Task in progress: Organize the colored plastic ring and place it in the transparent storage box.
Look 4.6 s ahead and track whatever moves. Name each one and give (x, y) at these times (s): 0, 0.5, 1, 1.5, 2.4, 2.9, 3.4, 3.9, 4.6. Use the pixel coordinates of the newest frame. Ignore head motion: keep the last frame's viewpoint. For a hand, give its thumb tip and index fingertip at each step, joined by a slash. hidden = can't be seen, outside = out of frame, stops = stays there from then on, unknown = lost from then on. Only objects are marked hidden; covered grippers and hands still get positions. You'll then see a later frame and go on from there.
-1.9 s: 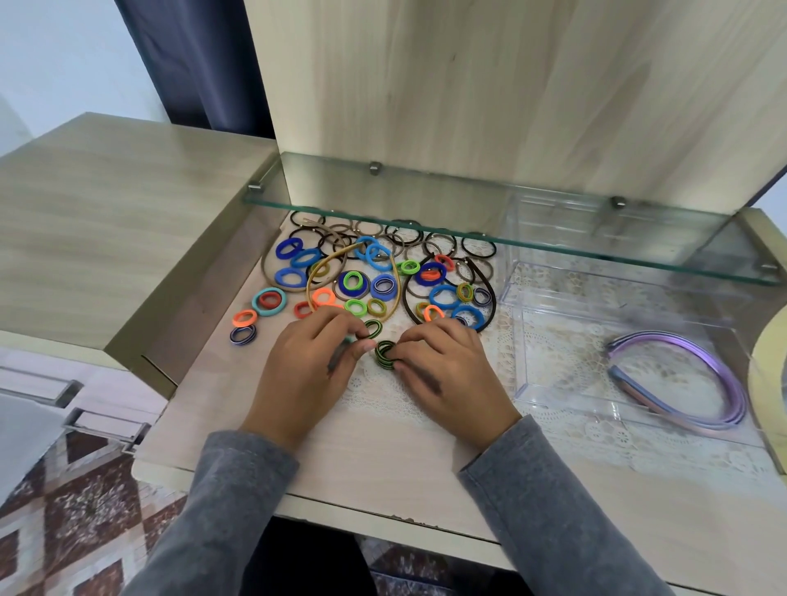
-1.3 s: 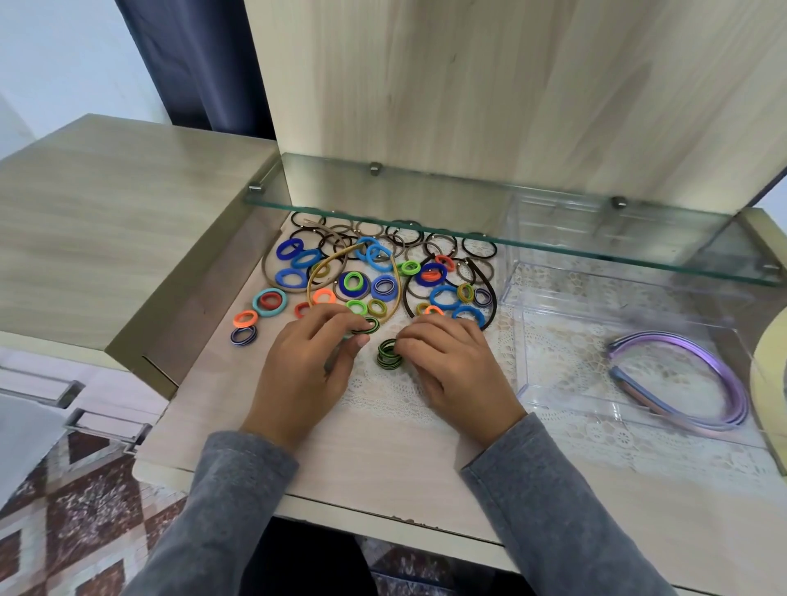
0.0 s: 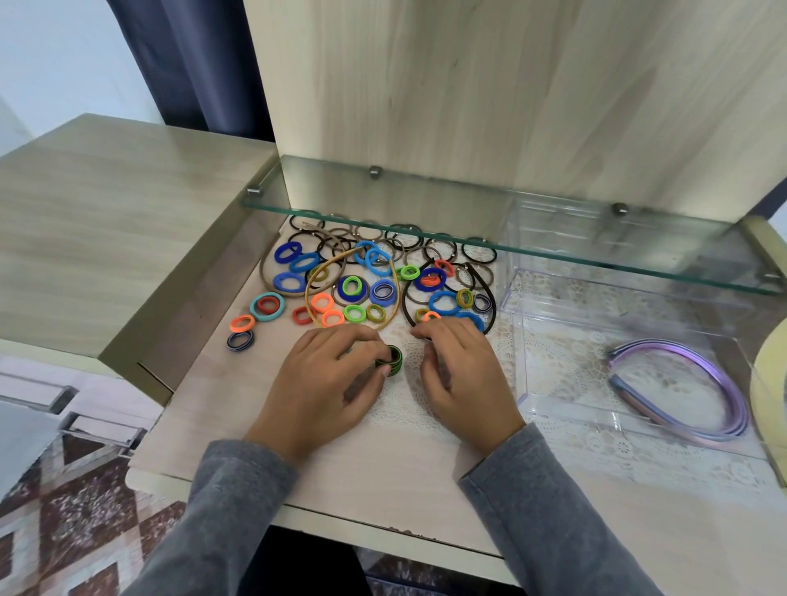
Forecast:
stack of dark green rings: (393, 359) (393, 359) (393, 359) (386, 361) (403, 369) (451, 335) (532, 345) (536, 364) (539, 377)
left hand: (382, 365)/(384, 355) (383, 367)/(382, 355) (345, 339)/(346, 298) (345, 354)/(354, 295) (371, 379)/(376, 319) (432, 378)/(452, 300) (512, 385)/(540, 322) (540, 406)/(539, 332) (539, 418)/(543, 335)
right hand: (429, 347)/(415, 330) (430, 347)/(415, 330) (419, 363)/(404, 339) (404, 383)/(394, 365) (411, 382)/(409, 367) (460, 354)/(459, 345) (539, 362)/(535, 350) (539, 372)/(532, 366) (538, 383)/(529, 372)

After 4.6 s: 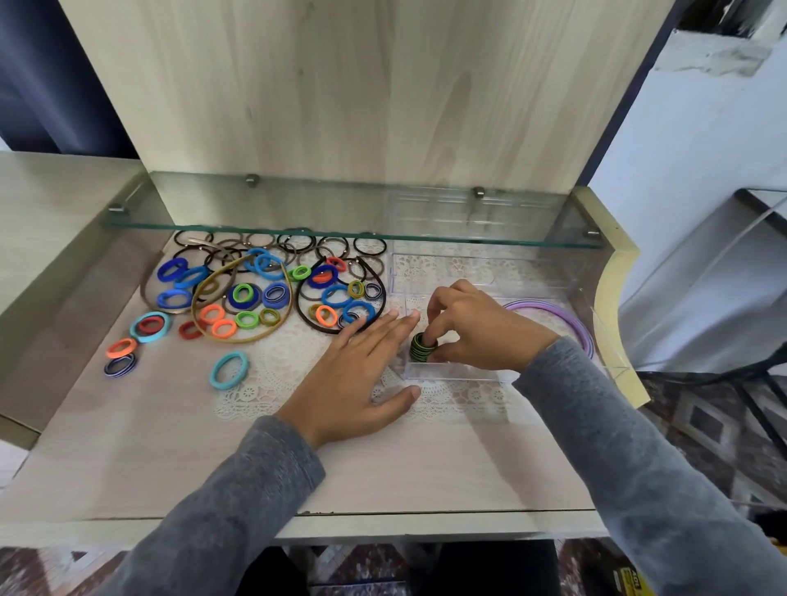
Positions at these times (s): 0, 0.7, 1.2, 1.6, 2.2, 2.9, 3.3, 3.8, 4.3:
stack of dark green rings: (422, 348) (420, 358) stops
left hand: (420, 383)/(416, 309) (411, 378)/(413, 312) (405, 376)/(412, 343) (404, 375)/(414, 350) (402, 374)/(416, 351) (411, 381)/(408, 345) (408, 379)/(410, 324) (396, 381)/(408, 326) (299, 331)/(301, 309)
right hand: (421, 353)/(415, 345) (434, 355)/(406, 361) (440, 356)/(403, 361) (447, 357)/(410, 363) (472, 332)/(425, 345) (447, 343)/(432, 358) (439, 342)/(418, 346) (445, 344)/(421, 346) (368, 317)/(365, 296)

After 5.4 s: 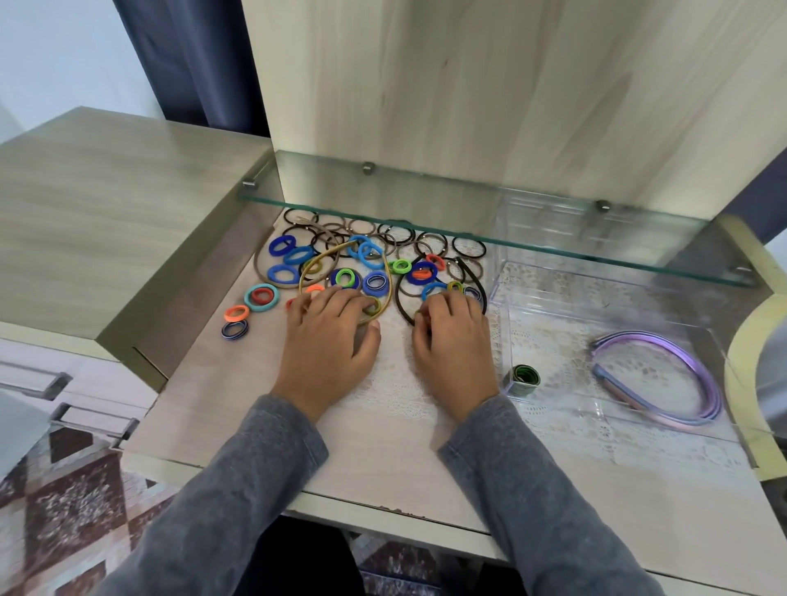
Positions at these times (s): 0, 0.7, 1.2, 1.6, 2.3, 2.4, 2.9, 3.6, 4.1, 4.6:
olive yellow ring: (371, 307) (385, 317) (398, 339) (399, 345) stops
olive yellow ring: (415, 307) (415, 307) (412, 309) (412, 305) (419, 302) (412, 313) (394, 341) stops
left hand: (371, 323)/(368, 305) (382, 328)/(379, 316) (401, 349)/(391, 343) (404, 353)/(393, 346) (367, 320)/(373, 309) (360, 320)/(367, 308) (355, 314)/(361, 303) (350, 315)/(356, 303) (325, 294)/(320, 277) (297, 267)/(307, 259)
right hand: (424, 318)/(429, 314) (424, 320)/(417, 309) (412, 314)/(417, 313) (422, 314)/(413, 303) (416, 312)/(420, 307) (409, 320)/(411, 314) (388, 350)/(398, 329) (397, 339)/(403, 323) (435, 303)/(447, 282) (436, 305)/(445, 298)

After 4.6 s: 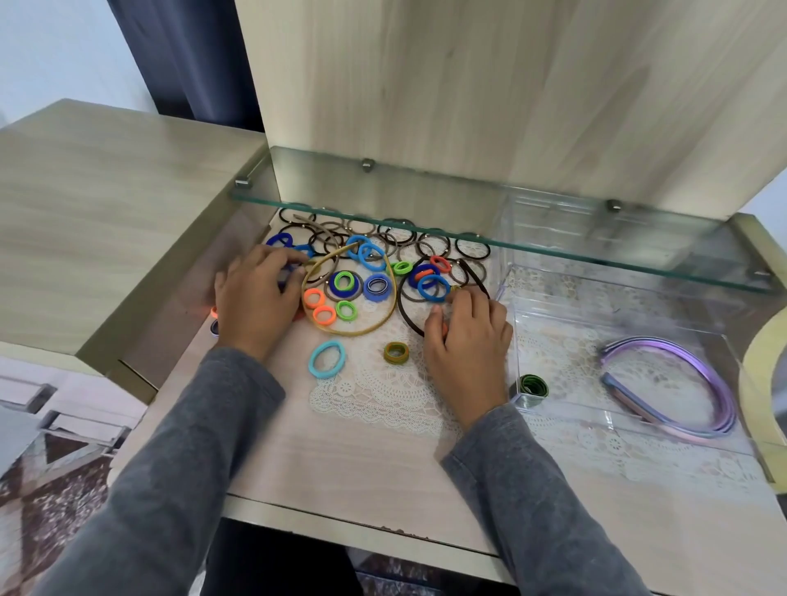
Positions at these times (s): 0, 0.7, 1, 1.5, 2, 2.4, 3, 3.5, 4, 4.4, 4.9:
olive yellow ring: hidden (441, 288) (438, 298) (429, 305) (420, 313) (397, 338) (392, 347) (396, 348) hidden hidden hidden
olive yellow ring: hidden hidden hidden (299, 249) (362, 308) (373, 319) (379, 318) (391, 330) (398, 344) (397, 344) hidden
left hand: (293, 269)/(304, 261) (302, 269)/(299, 264) (300, 271)/(299, 269) (290, 261)/(287, 257) (351, 315)/(352, 309) (360, 327)/(363, 316) (367, 328)/(368, 316) (379, 341)/(380, 332) (386, 355)/(387, 345) (376, 345)/(384, 314) (357, 328)/(354, 291)
right hand: (439, 310)/(448, 303) (436, 312)/(431, 297) (442, 318)/(434, 308) (439, 327)/(424, 306) (430, 323)/(421, 311) (406, 347)/(401, 338) (399, 358)/(398, 352) (432, 346)/(418, 334) (437, 342)/(425, 331) (435, 344)/(422, 324) (405, 365)/(396, 346)

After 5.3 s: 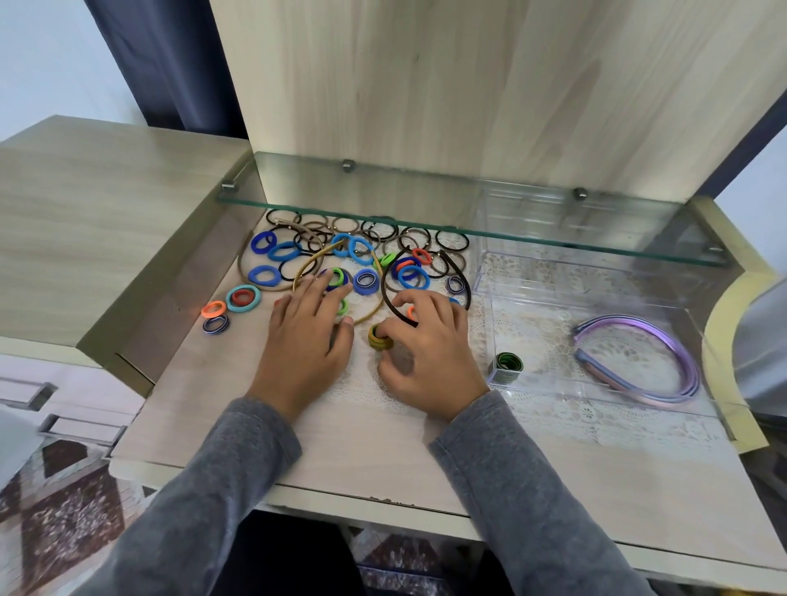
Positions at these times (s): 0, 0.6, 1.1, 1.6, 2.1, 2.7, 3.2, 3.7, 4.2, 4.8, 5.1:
olive yellow ring: (379, 339) (381, 337) (398, 327) (494, 324) (536, 340) (533, 361) (531, 375) (537, 376) stops
left hand: (342, 321)/(347, 285) (340, 332)/(356, 286) (393, 349)/(418, 306) (468, 335)/(514, 307) (522, 333)/(555, 309) (519, 368)/(531, 310) (522, 382)/(532, 322) (520, 382)/(531, 367) (518, 381)/(530, 369) (537, 387)/(527, 353) (537, 384)/(526, 352)
right hand: (385, 353)/(382, 342) (380, 340)/(381, 330) (393, 325)/(389, 313) (491, 329)/(486, 313) (532, 345)/(527, 334) (552, 351)/(515, 344) (567, 372)/(514, 362) (564, 372)/(523, 371) (591, 340)/(548, 352) (561, 356)/(548, 380) (569, 347)/(544, 365)

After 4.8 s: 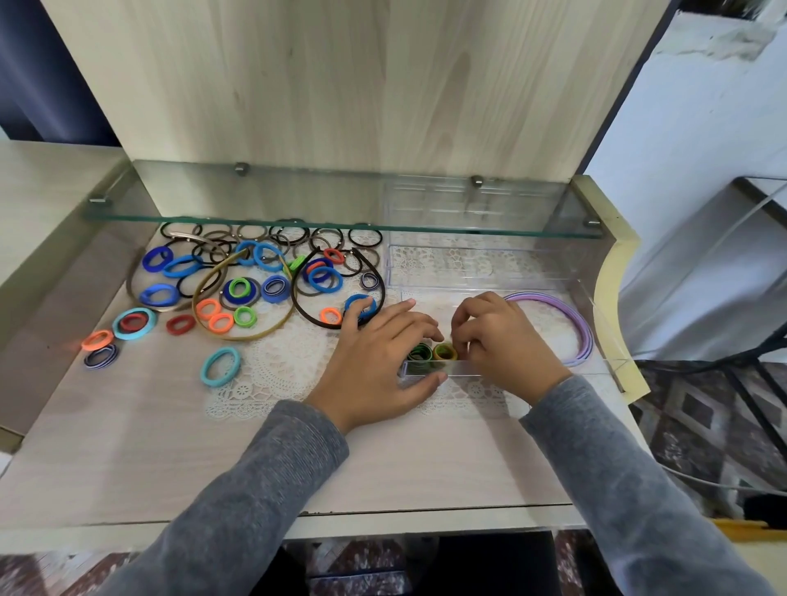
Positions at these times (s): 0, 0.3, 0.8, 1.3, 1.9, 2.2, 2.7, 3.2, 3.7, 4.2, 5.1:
orange ring: (221, 322) (221, 322) (221, 322) (221, 322) (221, 322) (221, 322) (221, 322) (221, 314) (218, 322) (235, 319) (268, 368)
orange ring: (330, 316) (330, 316) (330, 316) (330, 316) (330, 316) (330, 316) (330, 316) (329, 310) (324, 317) (327, 309) (289, 345)
left hand: (447, 372)/(437, 340) (446, 369)/(437, 339) (445, 369)/(427, 349) (385, 307)/(400, 293) (235, 327)/(248, 307) (217, 329)/(223, 316) (220, 336)/(215, 331) (217, 332)/(220, 318) (223, 325)/(217, 321) (223, 328)/(223, 327) (244, 373)/(255, 364)
right hand: (466, 339)/(460, 363) (472, 329)/(456, 349) (465, 333)/(437, 347) (473, 311)/(440, 307) (319, 322)/(317, 308) (318, 322)/(325, 316) (319, 328)/(328, 323) (316, 325)/(326, 314) (313, 330)/(322, 322) (315, 322)/(323, 310) (274, 353)/(282, 336)

